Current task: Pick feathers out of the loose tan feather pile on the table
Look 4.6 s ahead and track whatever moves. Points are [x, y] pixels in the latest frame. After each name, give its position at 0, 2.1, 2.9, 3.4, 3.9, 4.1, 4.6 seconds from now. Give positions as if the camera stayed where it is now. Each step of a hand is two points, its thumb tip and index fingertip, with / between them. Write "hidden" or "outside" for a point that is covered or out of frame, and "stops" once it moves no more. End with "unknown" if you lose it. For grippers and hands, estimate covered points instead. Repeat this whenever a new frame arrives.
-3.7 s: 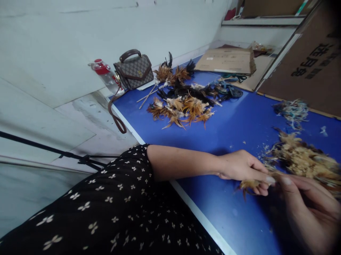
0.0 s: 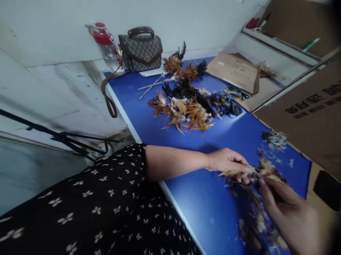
small tan feather bundle: [239, 172] [237, 187] [235, 179] [238, 197] [236, 184] [235, 184] [233, 185]
left hand: [257, 173]/[254, 173] [249, 188]/[244, 188] [254, 176]/[242, 176] [236, 198]/[239, 199] [248, 183]/[245, 185] [251, 182]/[245, 180] [247, 183]/[243, 179]
right hand: [260, 186]/[260, 180] [248, 192]/[244, 189] [237, 193]/[235, 188] [246, 197]/[243, 195] unknown

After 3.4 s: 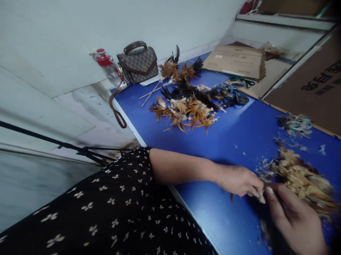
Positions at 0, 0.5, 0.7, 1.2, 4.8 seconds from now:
small tan feather bundle: [255, 194] [251, 180] [250, 179] [248, 181] [252, 188]
left hand: [253, 195]/[255, 196] [266, 177]/[262, 180] [268, 175]/[261, 174] [264, 177]/[258, 173] [264, 209]/[256, 191]

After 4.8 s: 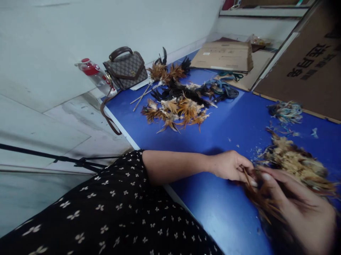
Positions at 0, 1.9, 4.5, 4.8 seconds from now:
small tan feather bundle: [246, 178] [249, 175] [241, 177] [238, 178]
left hand: [259, 198]/[252, 182] [256, 171]/[254, 174] [255, 183]/[251, 175] [257, 181]/[248, 171]
right hand: [264, 180]/[262, 172] [257, 175]/[257, 169] [253, 180]/[254, 166] [259, 177]/[262, 167]

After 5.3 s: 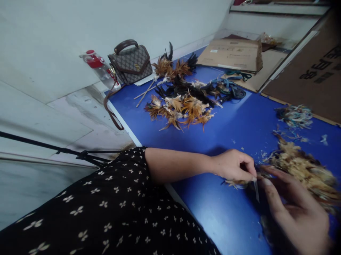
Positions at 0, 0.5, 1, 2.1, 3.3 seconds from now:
small tan feather bundle: [241, 182] [251, 182] [252, 183] [256, 182] [252, 182]
left hand: [257, 188]/[252, 177] [259, 174]/[253, 175] [260, 176]/[264, 180] [256, 184]/[258, 191] [254, 182]/[255, 183]

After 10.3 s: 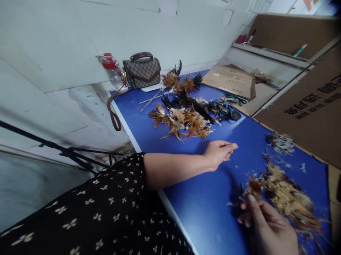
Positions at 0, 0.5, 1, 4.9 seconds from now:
brown feather tuft: hidden [253, 189] [252, 192] [254, 197]
left hand: [244, 146]/[238, 151] [256, 180]/[255, 177] [258, 181]/[251, 182] [267, 199]/[249, 195]

